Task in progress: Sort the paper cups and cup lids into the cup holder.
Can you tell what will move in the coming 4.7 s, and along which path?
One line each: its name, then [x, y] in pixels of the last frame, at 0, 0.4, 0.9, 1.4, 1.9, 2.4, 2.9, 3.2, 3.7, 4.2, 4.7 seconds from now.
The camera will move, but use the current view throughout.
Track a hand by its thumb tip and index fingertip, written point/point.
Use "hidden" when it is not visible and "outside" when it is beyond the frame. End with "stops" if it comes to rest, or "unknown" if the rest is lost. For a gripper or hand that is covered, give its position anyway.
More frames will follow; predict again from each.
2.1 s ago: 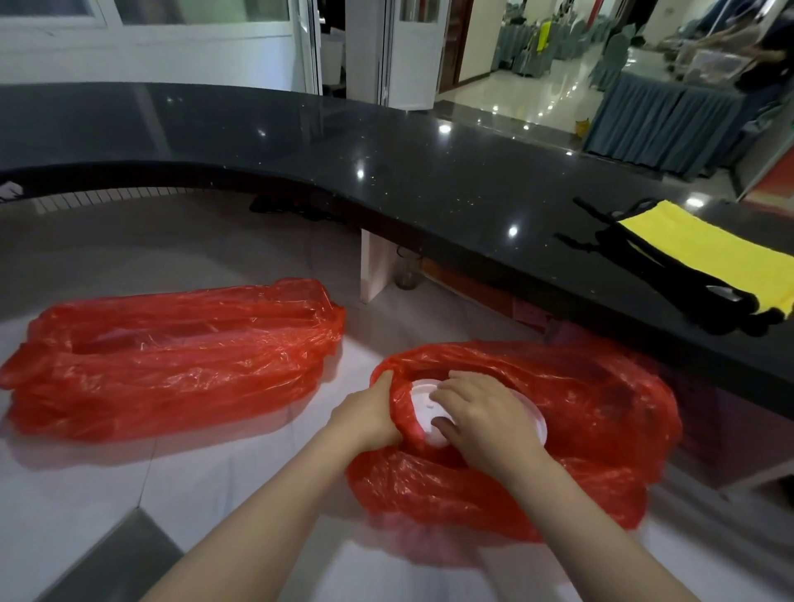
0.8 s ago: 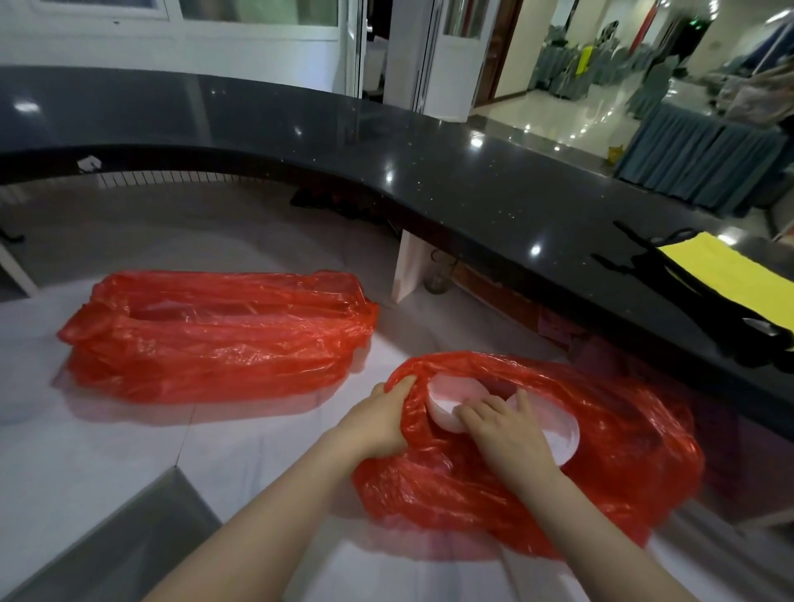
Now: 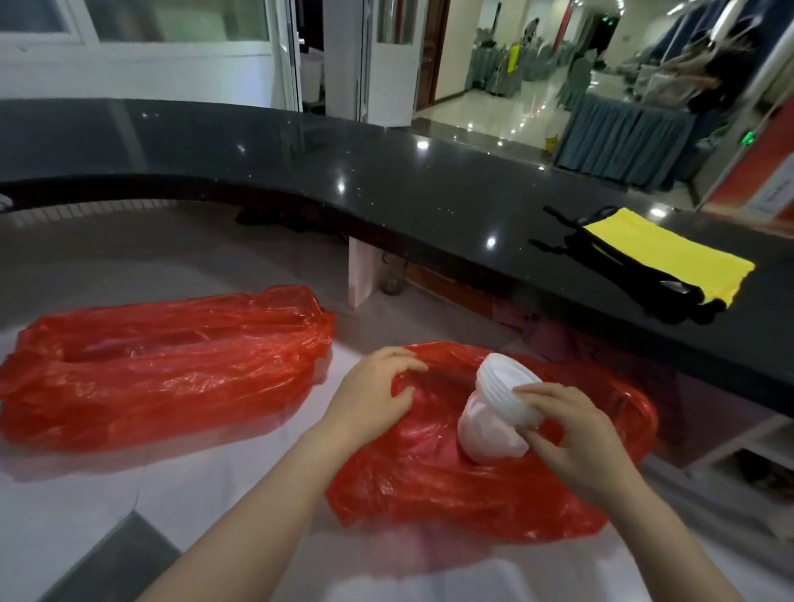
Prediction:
stack of white cup lids: [506, 391] [501, 414] [510, 416] [531, 400] [431, 327] outside hidden hidden hidden hidden hidden
red plastic bag: [496, 447] [547, 449] [547, 449] [547, 449] [547, 449] [547, 449] hidden hidden hidden hidden hidden
left hand: [408, 386]/[427, 362] [459, 430]/[455, 390] [479, 433]/[482, 428] [510, 443]/[499, 370] [419, 364]/[386, 295] outside unknown
right hand: [522, 435]/[513, 400] [513, 466]/[503, 429] [526, 451]/[511, 424] [548, 434]/[566, 402] [432, 365]/[458, 322] [14, 446]/[8, 398] outside unknown

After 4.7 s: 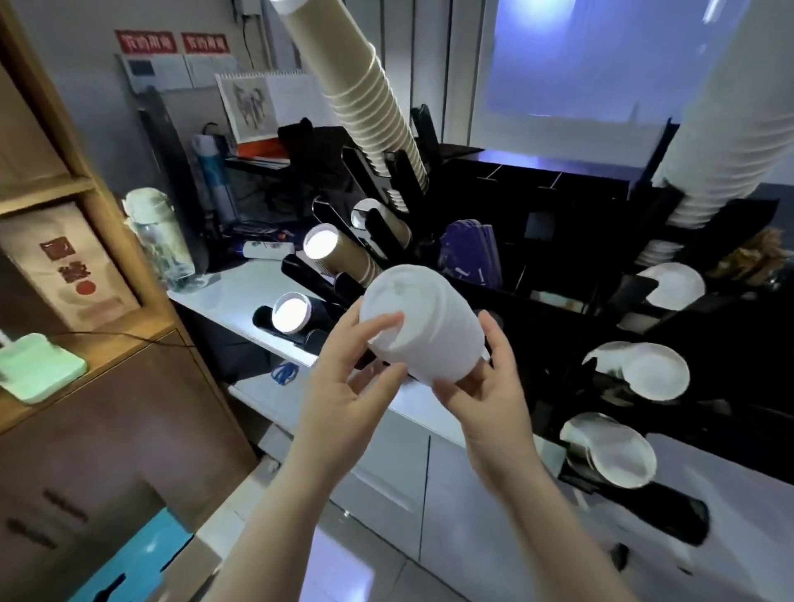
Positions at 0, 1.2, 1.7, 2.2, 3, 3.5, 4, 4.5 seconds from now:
stack of white cup lids: [422, 323] [464, 323] [470, 331] stops
left hand: [403, 362]/[405, 315] [445, 331]/[459, 301] [448, 351]/[467, 321] [442, 347]/[460, 310] [394, 386]/[407, 342] [420, 451]/[443, 416] outside outside
right hand: [431, 380]/[479, 315] [448, 358]/[494, 333] [452, 355]/[504, 315] [461, 353]/[476, 319] [435, 399]/[448, 370] [457, 474]/[464, 442] outside outside

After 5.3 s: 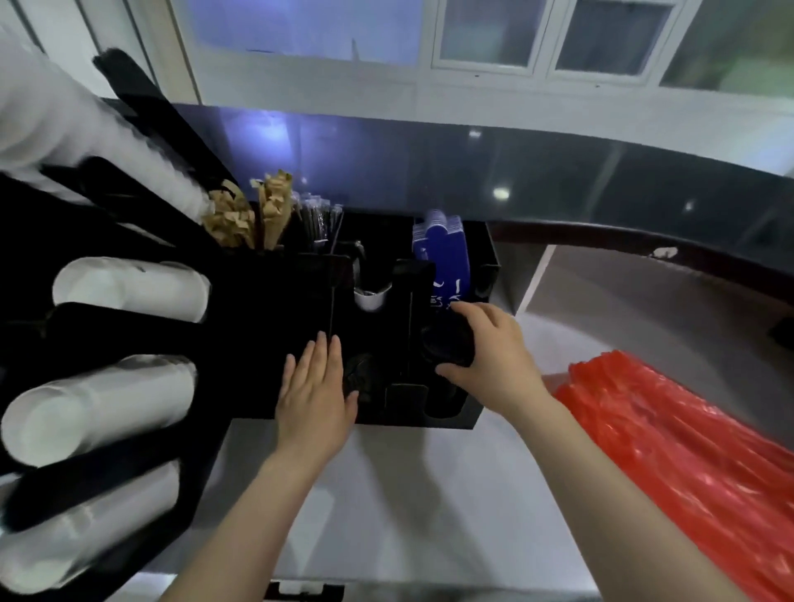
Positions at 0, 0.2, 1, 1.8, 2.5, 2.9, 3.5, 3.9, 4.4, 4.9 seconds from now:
stack of black cup lids: [447, 340] [441, 343] [427, 315] [380, 352] [367, 364] stops
stack of black cup lids: hidden hidden hidden [436, 362] [436, 362] [436, 362] [443, 359] [440, 361] [441, 356] [445, 345]
left hand: [354, 378]/[326, 326] [354, 382]/[326, 325] [359, 391]/[321, 323] [342, 399]/[309, 335] [344, 402]/[311, 338] stops
right hand: [438, 364]/[454, 300] [430, 377]/[442, 302] [417, 356]/[434, 276] [359, 405]/[356, 354] [439, 372]/[428, 342] [439, 395]/[418, 320] [429, 392]/[425, 319] [435, 403]/[419, 326] [437, 396]/[421, 316] [433, 383]/[432, 303]

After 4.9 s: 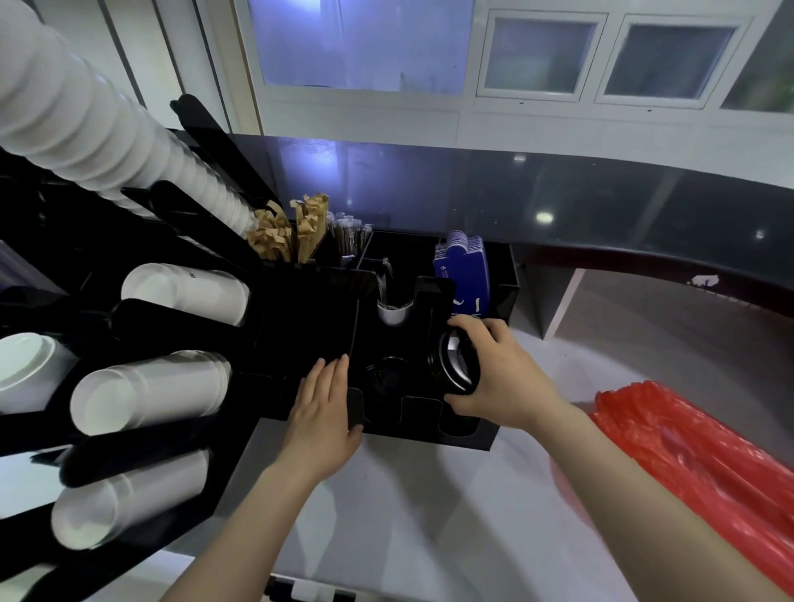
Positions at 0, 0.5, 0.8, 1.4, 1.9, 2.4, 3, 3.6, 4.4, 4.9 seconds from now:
stack of black cup lids: [455, 360] [351, 340] [282, 345] [286, 360] [301, 364] [306, 366] [307, 362] [301, 358] stops
stack of black cup lids: hidden hidden [457, 372] [457, 372] [457, 372] [457, 372] [457, 372] [446, 378] [459, 364] [431, 357]
left hand: [361, 414]/[337, 349] [319, 457]/[285, 395] [325, 485]/[277, 429] [319, 476]/[273, 439] [318, 487]/[277, 436] [320, 485]/[278, 432] [321, 485]/[277, 433] [367, 479]/[321, 420] [375, 493]/[330, 426] [378, 491]/[332, 425]
right hand: [447, 399]/[450, 320] [347, 383]/[351, 297] [291, 383]/[279, 306] [276, 407]/[274, 325] [295, 409]/[307, 384] [306, 419]/[303, 373] [309, 399]/[306, 370] [436, 384]/[433, 361] [452, 404]/[457, 328] [420, 397]/[436, 315]

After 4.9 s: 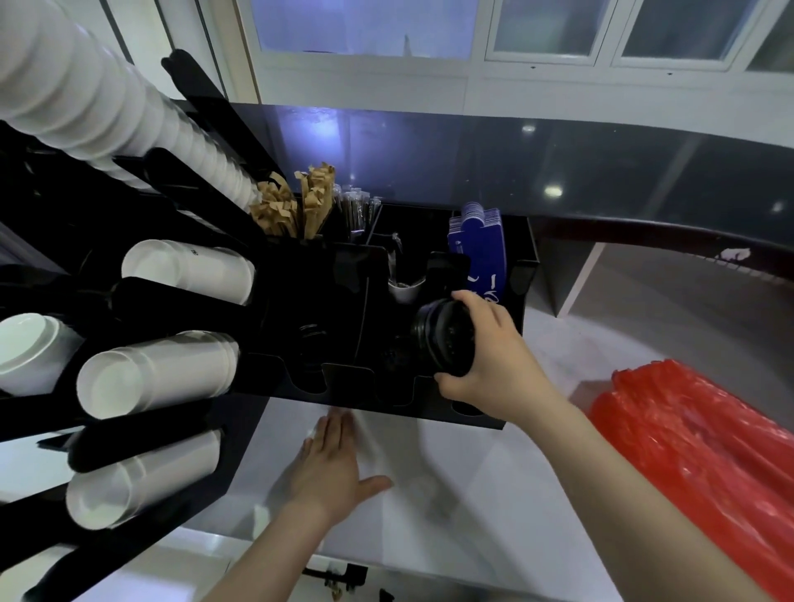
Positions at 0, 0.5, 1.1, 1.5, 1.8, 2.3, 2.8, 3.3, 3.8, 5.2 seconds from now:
stack of black cup lids: [397, 357] [397, 357] [397, 357] [397, 357] [397, 357] [400, 355] [391, 333] [360, 397] [347, 401] [410, 396]
stack of black cup lids: [444, 336] [359, 389] [362, 390] [362, 401] [356, 400] [328, 402] [332, 397] [328, 400] [311, 407] [368, 396]
left hand: [391, 470]/[343, 405] [357, 394]/[358, 373] [351, 392]/[351, 380] [351, 404]/[351, 388] [343, 402]/[343, 387] [312, 406]/[315, 391] [319, 401]/[323, 386] [338, 402]/[335, 385] [326, 407]/[314, 397] [364, 389]/[368, 378]
right hand: [435, 378]/[451, 292] [366, 429]/[362, 336] [488, 409]/[482, 396] [468, 393]/[466, 356] [467, 390]/[466, 358] [392, 392]/[385, 331] [389, 374]/[377, 298] [335, 450]/[337, 350] [327, 462]/[334, 349] [397, 438]/[395, 345]

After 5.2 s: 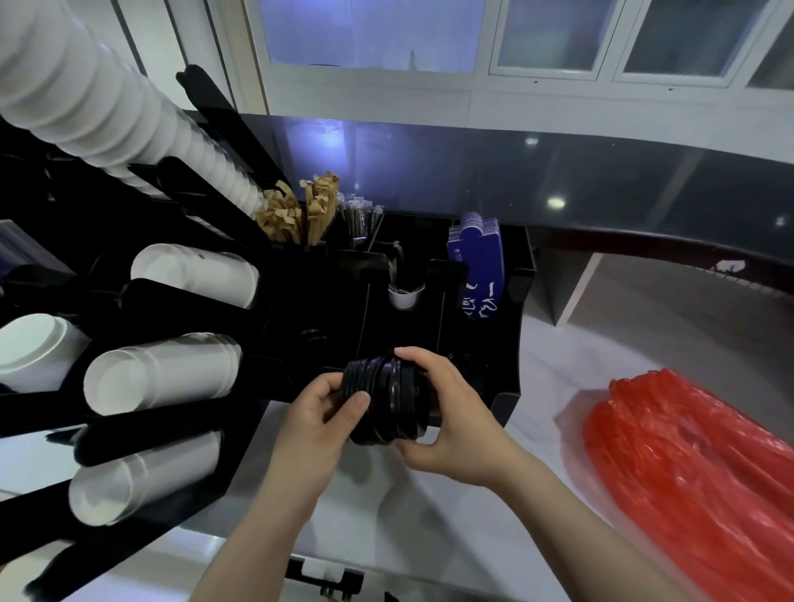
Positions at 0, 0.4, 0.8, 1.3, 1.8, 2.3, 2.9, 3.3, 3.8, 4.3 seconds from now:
stack of black cup lids: [407, 400] [421, 395] [426, 391] [430, 385] [430, 379] [438, 373] [463, 347] [463, 363] [452, 357] [452, 357]
stack of black cup lids: [366, 400] [386, 394] [386, 391] [391, 385] [395, 382] [392, 374] [363, 365] [353, 371] [343, 377] [318, 393]
left hand: [363, 392]/[366, 381] [386, 390]/[391, 377] [387, 387]/[390, 377] [388, 381]/[395, 372] [402, 379]/[406, 368] [397, 371]/[397, 363] [350, 359]/[360, 351] [341, 364]/[351, 358] [330, 370]/[344, 364] [303, 390]/[315, 383]
right hand: [393, 441]/[393, 349] [398, 439]/[409, 351] [405, 433]/[415, 348] [404, 428]/[416, 343] [409, 422]/[418, 336] [419, 418]/[431, 334] [473, 386]/[456, 318] [466, 401]/[458, 342] [438, 380]/[448, 298] [388, 392]/[386, 324]

